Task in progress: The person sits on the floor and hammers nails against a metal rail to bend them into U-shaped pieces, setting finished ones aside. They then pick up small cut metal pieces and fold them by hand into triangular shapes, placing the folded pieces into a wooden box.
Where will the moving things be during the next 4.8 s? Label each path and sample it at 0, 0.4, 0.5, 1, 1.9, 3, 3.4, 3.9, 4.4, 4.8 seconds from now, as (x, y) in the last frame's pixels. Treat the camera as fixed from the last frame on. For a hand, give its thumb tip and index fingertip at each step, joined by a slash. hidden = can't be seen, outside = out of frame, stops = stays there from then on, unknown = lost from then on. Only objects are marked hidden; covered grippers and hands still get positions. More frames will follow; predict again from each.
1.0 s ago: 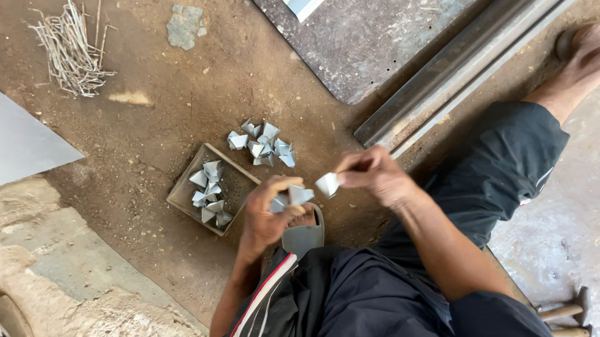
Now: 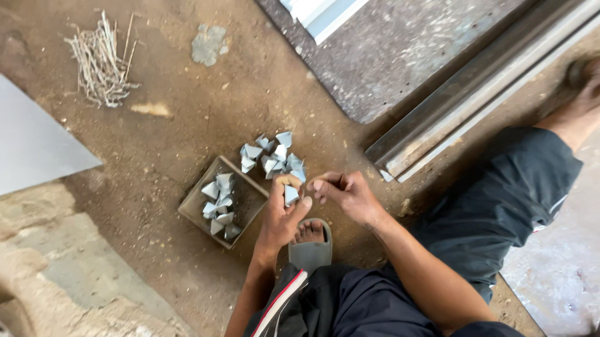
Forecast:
folded triangular metal piece: (304, 191) (320, 194) (317, 199) (309, 189) (332, 177) hidden hidden hidden hidden hidden
folded triangular metal piece: (291, 195) hidden hidden hidden (291, 186) (300, 192) (304, 195) (308, 193) (325, 200) (335, 215)
left hand: (306, 200)/(298, 185) (322, 214)/(317, 180) (319, 208)/(316, 182) (308, 194)/(307, 180) (294, 187)/(286, 176) (224, 184)/(223, 187) (298, 189)/(299, 184) (316, 201)/(306, 182) (330, 213)/(320, 187) (334, 233)/(331, 200)
right hand: (315, 186)/(309, 189) (323, 189)/(321, 191) (327, 186)/(325, 190) (319, 202)/(315, 198) (335, 181)/(334, 183) (317, 199)/(318, 198) (311, 201)/(309, 193) (327, 194)/(323, 191) (331, 202)/(327, 198) (345, 210)/(337, 205)

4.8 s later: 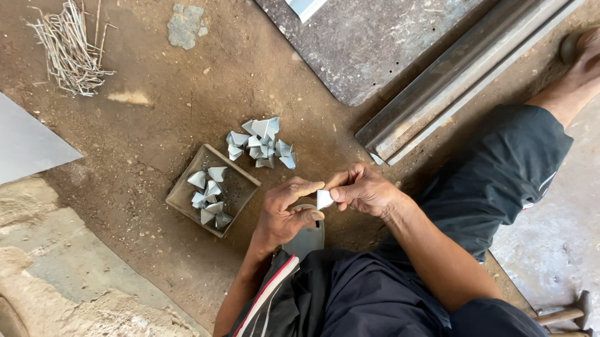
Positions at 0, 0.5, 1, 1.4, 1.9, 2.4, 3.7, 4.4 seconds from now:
folded triangular metal piece: (324, 198) (327, 179) (282, 156) stops
folded triangular metal piece: hidden (297, 195) (295, 190) (294, 185) (292, 180) (300, 181) (319, 198) (324, 187)
folded triangular metal piece: (217, 173) (217, 173) (217, 173) (214, 174) hidden hidden hidden (267, 187)
left hand: (323, 217)/(320, 183) (297, 201)/(294, 175) (200, 171)/(188, 164) (214, 174)/(204, 175) (288, 182)/(280, 177) (314, 195)/(297, 167) (320, 219)/(315, 182) (256, 197)/(270, 171)
right hand: (335, 193)/(327, 189) (335, 175)/(332, 173) (281, 151)/(283, 148) (305, 176)/(305, 171) (298, 179)/(290, 182) (319, 174)/(314, 171) (326, 192)/(325, 192) (338, 180)/(331, 178)

